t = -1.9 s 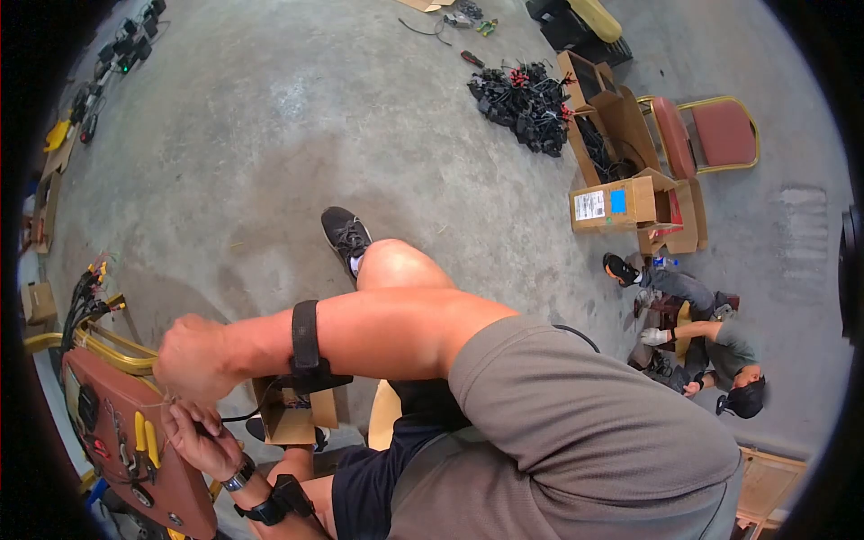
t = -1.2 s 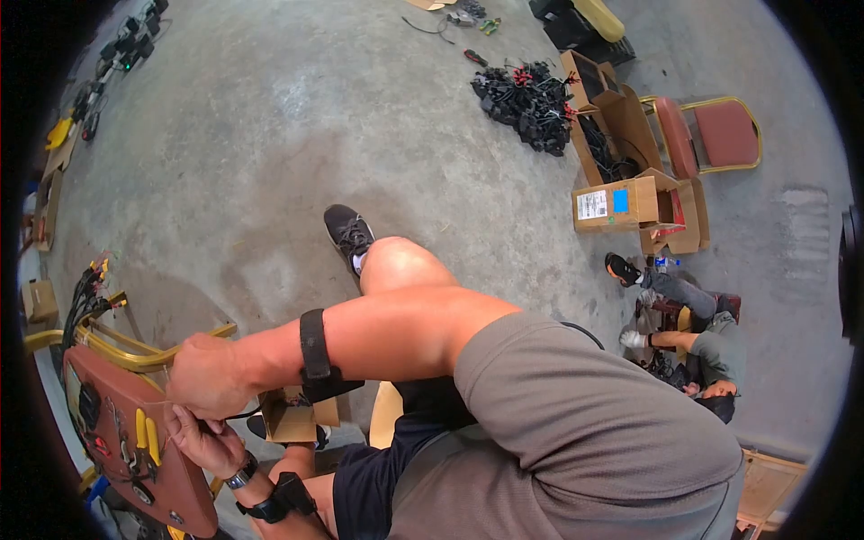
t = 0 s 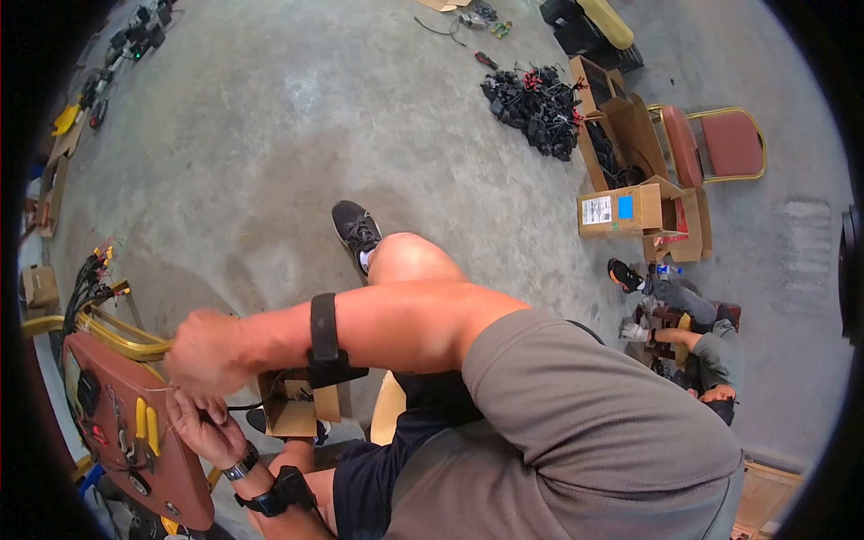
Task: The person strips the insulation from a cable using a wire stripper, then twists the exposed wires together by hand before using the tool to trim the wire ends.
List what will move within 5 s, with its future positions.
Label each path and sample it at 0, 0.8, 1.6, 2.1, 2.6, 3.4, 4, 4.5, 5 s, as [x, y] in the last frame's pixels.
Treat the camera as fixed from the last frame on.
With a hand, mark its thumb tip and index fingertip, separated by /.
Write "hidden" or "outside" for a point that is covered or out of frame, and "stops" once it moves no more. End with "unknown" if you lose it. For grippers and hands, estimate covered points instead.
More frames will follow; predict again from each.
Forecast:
black cable with stripped wire ends and blue connector: [203, 412] [204, 413] [194, 396] [200, 404] [197, 405] [192, 401] [179, 398] stops
right hand: [199, 385]/[202, 372] [191, 365]/[191, 354] [194, 374]/[199, 367] [198, 379]/[202, 369] [188, 376]/[189, 371] [192, 373]/[196, 377] [187, 398]/[193, 395] [188, 379]/[190, 376] [187, 377]/[187, 371]

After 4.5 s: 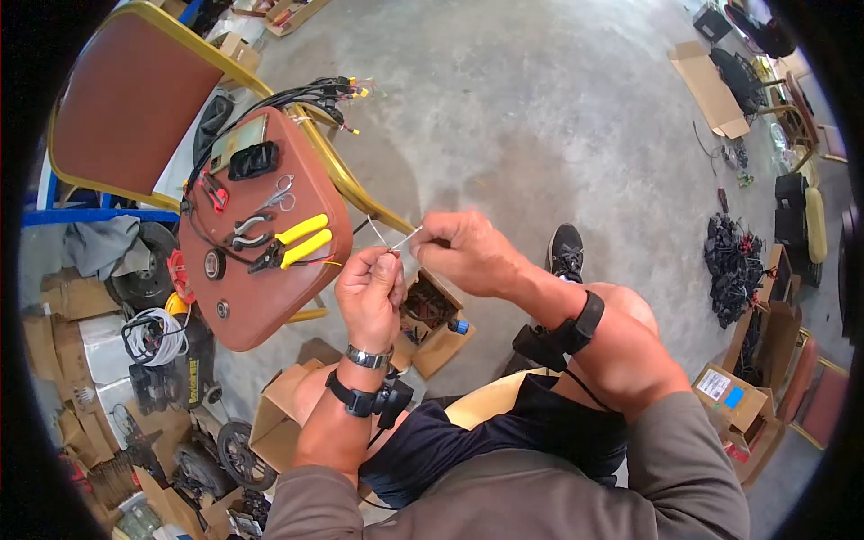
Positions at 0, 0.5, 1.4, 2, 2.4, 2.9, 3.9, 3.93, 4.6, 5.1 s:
black cable with stripped wire ends and blue connector: [394, 252] [389, 256] [397, 265] [372, 278] [370, 293] [366, 286] stops
left hand: [386, 253]/[392, 253] [375, 255]/[383, 257] [390, 271]/[396, 271] [367, 285]/[371, 283] [365, 297]/[373, 293] [360, 292]/[366, 288] [370, 291]/[374, 289] stops
right hand: [428, 251]/[426, 249] [430, 248]/[430, 244] [432, 251]/[425, 255] [406, 282]/[404, 285] [397, 274]/[397, 278] [397, 287]/[395, 285] [405, 296]/[401, 297] [406, 291]/[403, 292] [410, 285]/[407, 288] [407, 284]/[406, 282]

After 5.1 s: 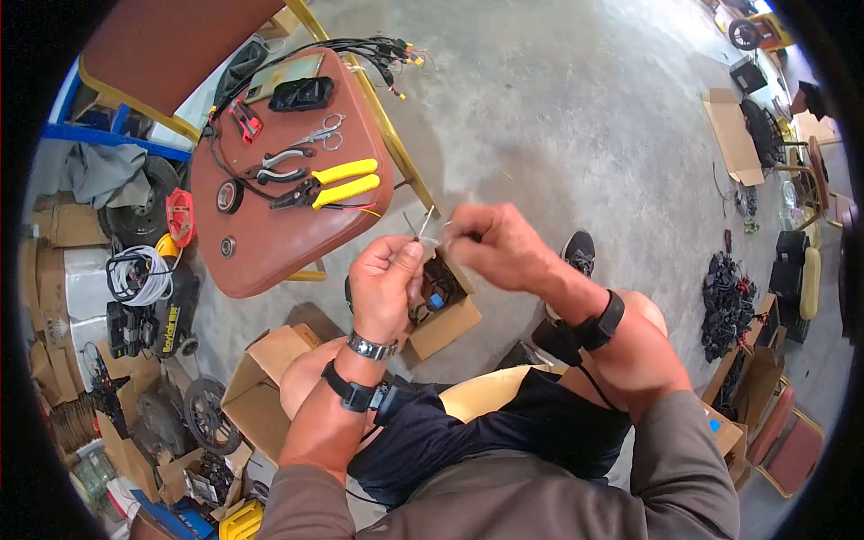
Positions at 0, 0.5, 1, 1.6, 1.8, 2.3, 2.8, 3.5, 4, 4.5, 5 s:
black cable with stripped wire ends and blue connector: [419, 240] [433, 248] [432, 251] [400, 240] [397, 240] [391, 240] [412, 246] [441, 252] [439, 257] [428, 249] [434, 253]
left hand: [416, 245]/[417, 245] [424, 250]/[426, 252] [424, 255]/[428, 255] [397, 243]/[399, 247] [395, 244]/[396, 246] [390, 246]/[389, 242] [408, 248]/[411, 247] [436, 260]/[437, 253] [429, 262]/[435, 256] [418, 253]/[421, 245] [434, 256]/[427, 248]
right hand: [458, 244]/[456, 244] [463, 233]/[459, 234] [467, 242]/[462, 242] [467, 265]/[467, 261] [456, 284]/[450, 283] [439, 301]/[435, 294] [458, 247]/[448, 240] [467, 229]/[461, 236] [468, 249]/[462, 246] [466, 277]/[459, 272] [454, 282]/[454, 271]

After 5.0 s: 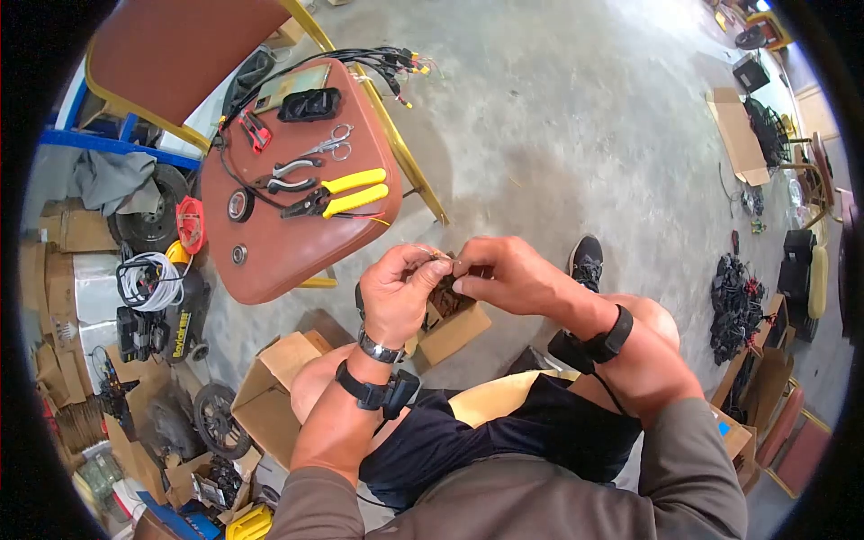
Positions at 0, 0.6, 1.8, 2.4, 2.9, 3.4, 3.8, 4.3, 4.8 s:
black cable with stripped wire ends and blue connector: [443, 261] [470, 243] [464, 226] [474, 245] [483, 255] [470, 250] [479, 250] stops
left hand: [442, 263]/[436, 256] [478, 250]/[475, 241] [467, 234]/[458, 231] [473, 251]/[469, 245] [480, 265]/[476, 259] [474, 257]/[466, 251] [483, 258]/[475, 252] stops
right hand: [462, 288]/[462, 278] [499, 230]/[494, 240] [492, 232]/[496, 225] [523, 249]/[529, 244] [526, 260]/[530, 256] [542, 222]/[543, 225] [518, 245]/[513, 243] [519, 227]/[514, 221] [496, 235]/[491, 237]

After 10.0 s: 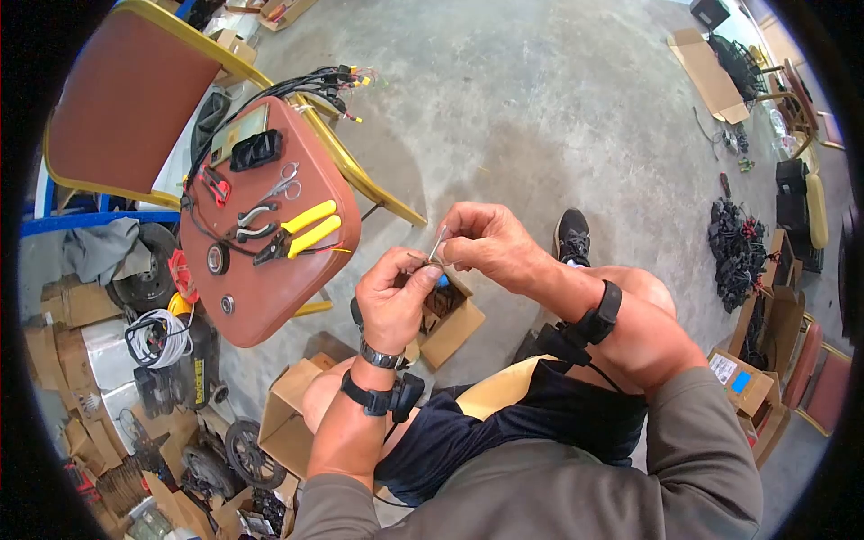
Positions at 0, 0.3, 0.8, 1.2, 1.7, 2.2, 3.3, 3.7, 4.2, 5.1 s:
left hand: [434, 271]/[429, 266] [436, 271]/[430, 267] [436, 272]/[430, 268] [437, 280]/[429, 268] [438, 277]/[429, 267] [424, 273]/[416, 271] [419, 261]/[413, 258] [419, 259]/[415, 259] [424, 267]/[421, 265] [425, 270]/[423, 268]
right hand: [444, 251]/[442, 248] [442, 256]/[442, 251] [442, 259]/[441, 254] [441, 269]/[440, 267] [447, 260]/[446, 259] [461, 228]/[456, 225] [451, 257]/[448, 257] [451, 255]/[447, 253] [459, 240]/[455, 236] [445, 250]/[439, 246]

